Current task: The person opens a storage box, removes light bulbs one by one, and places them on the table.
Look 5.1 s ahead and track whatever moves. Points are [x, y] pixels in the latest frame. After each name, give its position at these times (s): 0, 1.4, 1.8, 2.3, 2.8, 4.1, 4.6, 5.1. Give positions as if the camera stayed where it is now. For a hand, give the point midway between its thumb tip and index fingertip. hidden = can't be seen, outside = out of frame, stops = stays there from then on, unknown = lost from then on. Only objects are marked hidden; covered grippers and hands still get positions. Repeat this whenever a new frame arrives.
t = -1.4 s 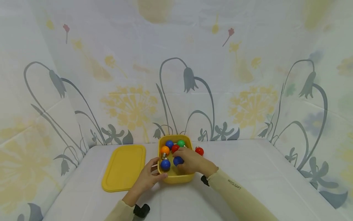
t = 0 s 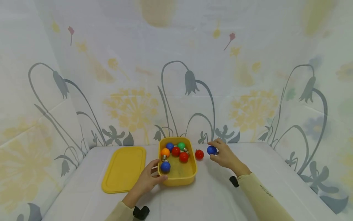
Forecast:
right hand: [210, 149] [208, 154] [208, 154] [210, 152] [204, 149] [173, 162] [168, 164] [166, 166]

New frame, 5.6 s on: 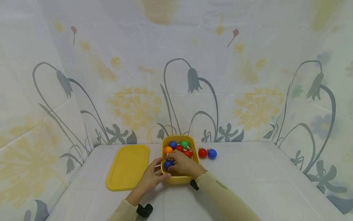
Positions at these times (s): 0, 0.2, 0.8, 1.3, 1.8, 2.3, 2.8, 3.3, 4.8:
blue light bulb: [169, 165] [169, 164] [172, 162] [181, 153] [199, 149] [217, 147] [222, 151] [222, 154] [223, 154]
right hand: [168, 165] [169, 164] [171, 163] [181, 154] [198, 149] [217, 147] [222, 150] [223, 153] [219, 146]

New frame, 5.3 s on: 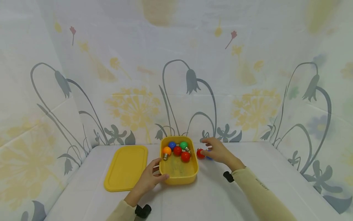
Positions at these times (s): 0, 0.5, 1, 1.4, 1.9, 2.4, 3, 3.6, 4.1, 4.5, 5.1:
red light bulb: [185, 157] [185, 157] [185, 157] [185, 157] [184, 156] [183, 156] [179, 160] [180, 161] [181, 157] [189, 151] [211, 148]
right hand: [202, 147] [190, 150] [184, 152] [182, 153] [181, 155] [181, 158] [178, 162] [178, 162] [179, 158] [188, 152] [211, 148]

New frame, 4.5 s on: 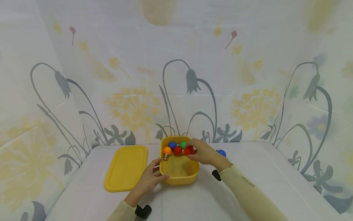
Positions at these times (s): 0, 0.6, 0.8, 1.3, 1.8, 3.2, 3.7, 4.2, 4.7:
red light bulb: [189, 151] [212, 148] [221, 148] [230, 151] [231, 154] stops
right hand: [188, 152] [211, 148] [219, 148] [229, 150] [230, 153] [231, 153] [227, 149] [216, 143] [198, 140]

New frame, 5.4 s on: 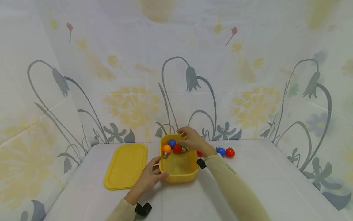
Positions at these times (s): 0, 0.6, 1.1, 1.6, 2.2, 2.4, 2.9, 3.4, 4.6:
red light bulb: [178, 149] [178, 149] [178, 149] [175, 151] [174, 149] [174, 147] [175, 142] [192, 145] [205, 160]
right hand: [178, 137] [173, 141] [172, 145] [174, 150] [175, 152] [175, 151] [173, 145] [190, 147] [203, 162]

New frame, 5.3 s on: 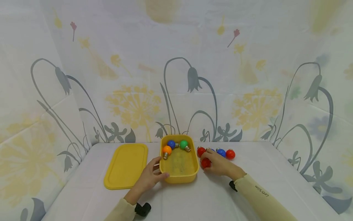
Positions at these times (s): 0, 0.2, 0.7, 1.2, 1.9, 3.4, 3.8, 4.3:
right hand: [203, 165] [203, 164] [206, 160] [202, 154] [184, 149] [169, 153] [170, 156] [172, 155]

